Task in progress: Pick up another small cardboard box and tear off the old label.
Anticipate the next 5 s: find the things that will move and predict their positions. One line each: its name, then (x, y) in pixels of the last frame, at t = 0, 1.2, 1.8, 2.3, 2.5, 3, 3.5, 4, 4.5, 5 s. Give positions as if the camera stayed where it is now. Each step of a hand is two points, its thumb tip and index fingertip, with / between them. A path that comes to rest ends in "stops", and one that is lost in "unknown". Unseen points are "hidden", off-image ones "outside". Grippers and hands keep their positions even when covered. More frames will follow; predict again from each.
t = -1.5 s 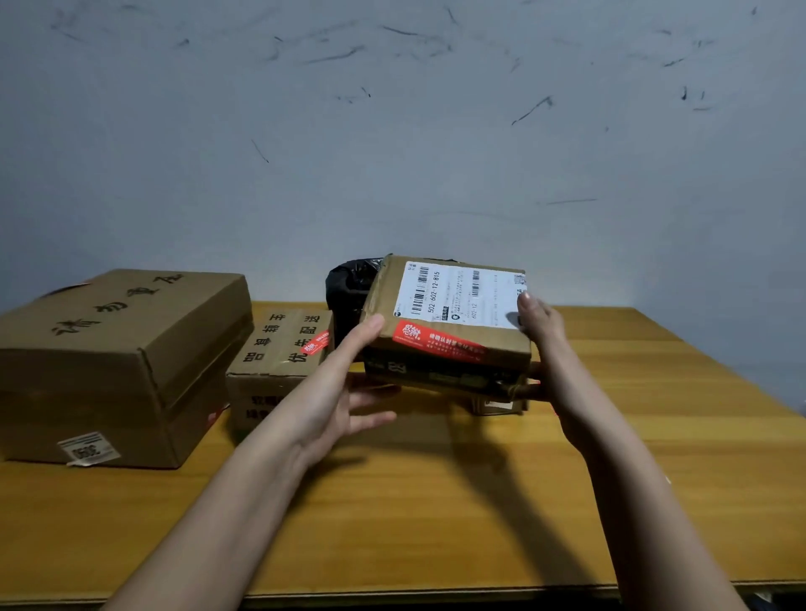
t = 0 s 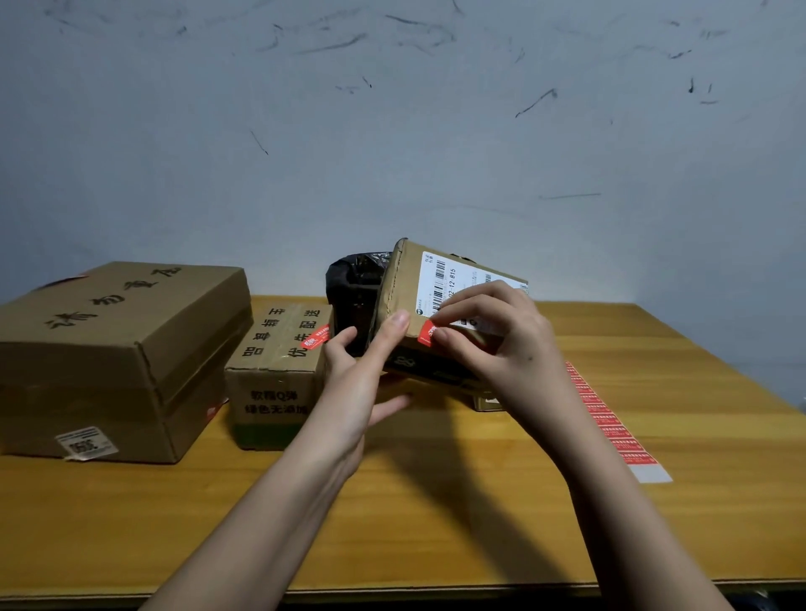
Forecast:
small cardboard box with green tape: (443, 320) (443, 335) (446, 384) (428, 417) (442, 423) (455, 422) (453, 409) (453, 405) (442, 388) (446, 383)
red sticker label: (441, 339) (451, 346) (455, 358) (439, 377) (460, 375) (475, 369) (493, 343) (507, 321) (523, 301) (512, 315)
left hand: (405, 320)/(365, 314) (410, 311)/(385, 325) (395, 323)/(394, 340) (379, 331)/(381, 343) (417, 365)/(372, 322) (400, 483)/(407, 337) (404, 460)/(403, 329) (406, 462)/(404, 335) (404, 446)/(395, 321) (413, 446)/(388, 315)
right hand: (434, 325)/(431, 320) (435, 322)/(438, 323) (442, 330)/(434, 335) (421, 354)/(417, 344) (436, 353)/(440, 343) (454, 350)/(459, 339) (491, 311)/(484, 301) (523, 292)/(508, 279) (533, 278)/(528, 260) (501, 307)/(508, 282)

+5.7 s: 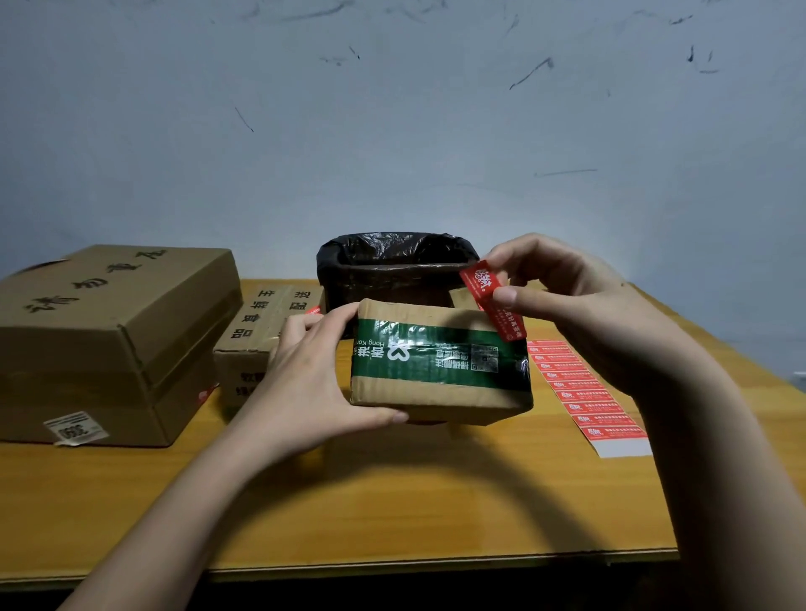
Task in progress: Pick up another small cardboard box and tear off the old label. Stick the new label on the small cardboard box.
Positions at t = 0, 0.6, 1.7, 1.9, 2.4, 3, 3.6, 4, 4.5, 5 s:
small cardboard box with green tape: (440, 362) (429, 402) (412, 426) stops
red sticker label: (492, 301) (484, 310) (439, 341) (435, 345) (428, 351) (420, 347) (402, 316) (398, 316) (395, 321) (401, 322)
red sticker label: hidden (447, 470) (428, 491) stops
left hand: (407, 424)/(369, 301) (395, 425)/(364, 337) (389, 441)/(352, 353) (394, 440)/(347, 320) (406, 321)/(395, 327) (394, 311)/(381, 315) (366, 301)/(366, 321) (361, 303)/(364, 326) (357, 307)/(360, 331) (368, 312)/(356, 339)
right hand: (501, 299)/(489, 275) (480, 305)/(469, 271) (435, 340)/(420, 309) (432, 342)/(414, 314) (411, 340)/(398, 320) (412, 336)/(394, 303) (454, 299)/(446, 319) (435, 315)/(453, 329) (432, 310)/(446, 334) (439, 313)/(448, 332)

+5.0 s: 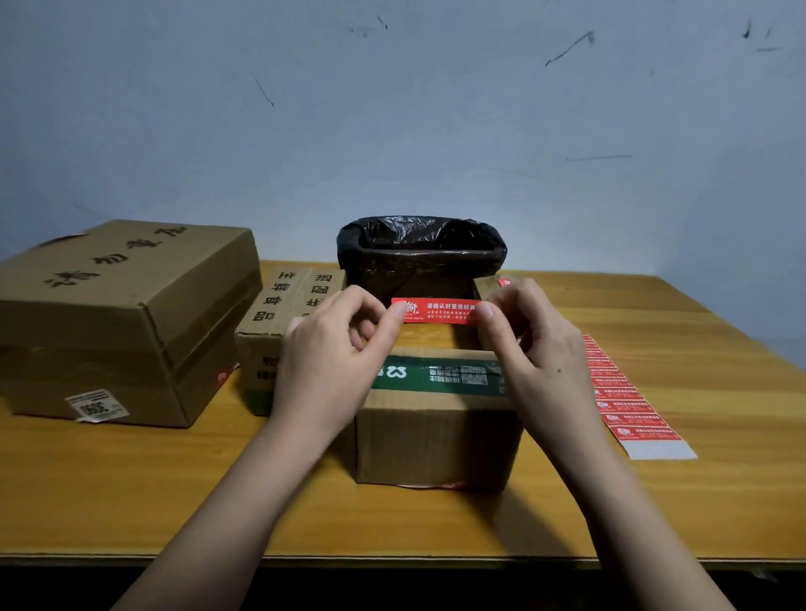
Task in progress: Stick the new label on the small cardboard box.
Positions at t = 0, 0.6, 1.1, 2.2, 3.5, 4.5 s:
red sticker label: (436, 311) (436, 331) (433, 348) (431, 363) stops
left hand: (402, 300)/(385, 327) (404, 308)/(387, 342) (400, 326)/(377, 356) (403, 327)/(381, 358) (403, 334)/(382, 365) (420, 410)/(412, 366)
right hand: (478, 304)/(487, 324) (466, 316)/(479, 343) (465, 324)/(481, 354) (458, 337)/(471, 348) (454, 335)/(475, 344) (448, 405)/(462, 369)

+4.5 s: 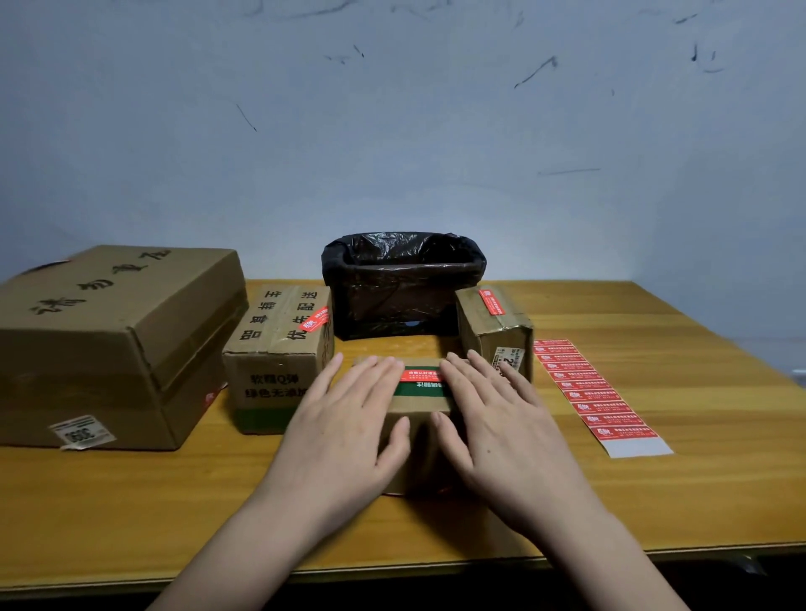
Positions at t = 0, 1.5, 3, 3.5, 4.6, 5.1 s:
small cardboard box with green tape: (422, 426) (422, 426) (449, 400) (442, 388) (446, 363) (436, 366)
red sticker label: hidden hidden (467, 455) (433, 390) (447, 318) (438, 323)
left hand: (406, 419)/(397, 377) (399, 398)/(380, 327) (389, 371)/(363, 331) (368, 355)/(383, 371) (399, 356)/(359, 337) (378, 365)/(348, 335)
right hand: (433, 412)/(446, 377) (474, 402)/(463, 335) (503, 359)/(476, 331) (512, 397)/(495, 306) (500, 351)/(491, 326) (479, 320)/(460, 324)

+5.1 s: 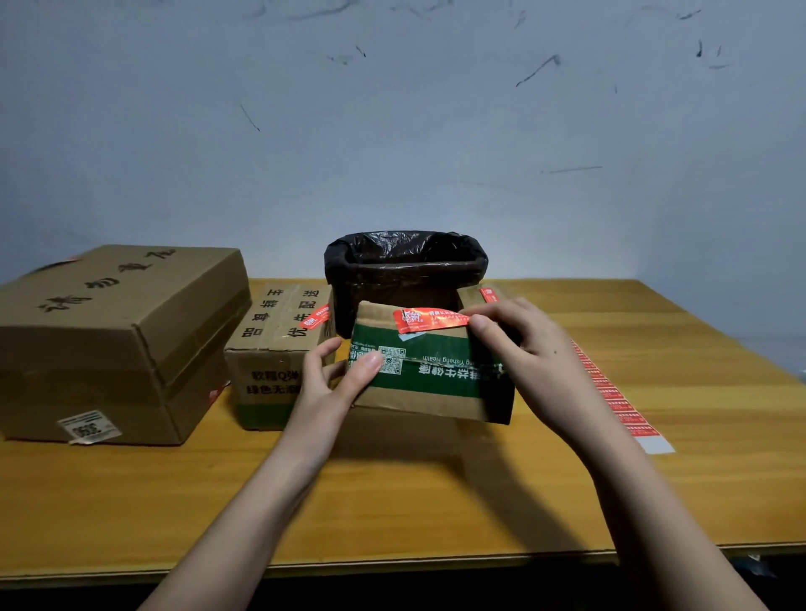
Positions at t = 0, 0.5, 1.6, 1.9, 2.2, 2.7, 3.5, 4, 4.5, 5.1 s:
small cardboard box with green tape: (435, 363) (433, 368) (440, 390) (439, 389) (437, 384) (434, 381) (431, 374) stops
red sticker label: (436, 320) (439, 327) (451, 354) (448, 349) (445, 342) (447, 341) (457, 342) stops
left hand: (376, 361)/(347, 333) (377, 369)/(345, 332) (380, 390)/(350, 334) (375, 383)/(350, 333) (383, 377)/(350, 336) (383, 378)/(347, 336) (391, 379)/(348, 334) (396, 380)/(351, 334) (399, 379)/(346, 331) (402, 374)/(351, 333)
right hand: (476, 317)/(458, 321) (477, 319)/(462, 325) (474, 353)/(469, 359) (469, 341)/(472, 352) (473, 327)/(476, 338) (474, 337)/(481, 335) (456, 343)/(460, 336) (437, 335)/(445, 321) (445, 326)/(451, 332) (434, 336)/(445, 337)

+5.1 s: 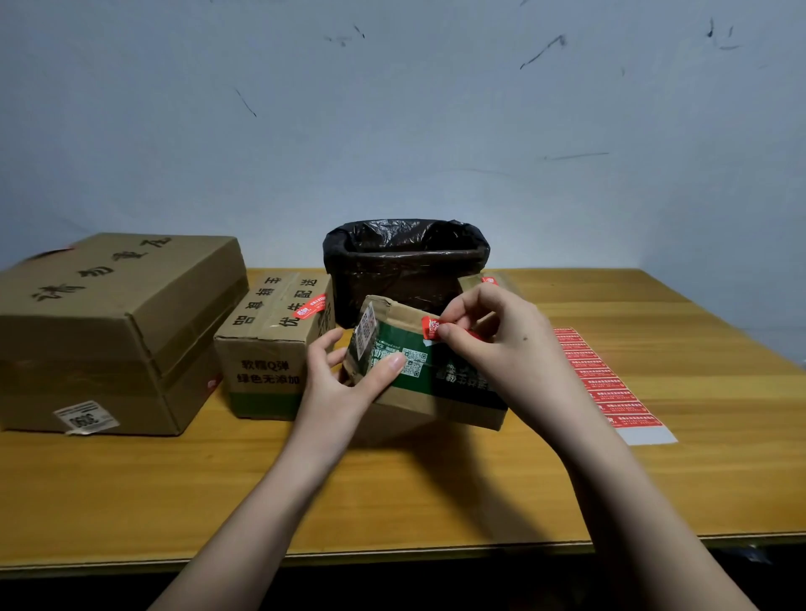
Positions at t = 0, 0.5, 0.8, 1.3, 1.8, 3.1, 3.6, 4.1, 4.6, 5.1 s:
small cardboard box with green tape: (426, 362) (418, 355) (409, 343) (403, 338) (394, 334) (435, 399) (427, 410) (423, 413) stops
red sticker label: (456, 331) (450, 328) (447, 323) (447, 325) (460, 326) (490, 320) (488, 325) (478, 326) (465, 315) (451, 295)
left hand: (402, 364)/(350, 322) (409, 363)/(343, 320) (413, 355)/(326, 314) (417, 358)/(321, 307) (418, 361)/(317, 301) (373, 364)/(360, 368) (377, 353)/(366, 385) (384, 352)/(367, 388) (428, 306)/(424, 299) (430, 273)/(428, 274)
right hand: (435, 325)/(446, 326) (430, 323)/(440, 326) (430, 316)/(444, 318) (432, 315)/(443, 318) (430, 319)/(442, 315) (471, 295)/(470, 286) (468, 296)/(468, 288) (461, 303)/(460, 294) (451, 292)/(455, 266) (435, 278)/(438, 252)

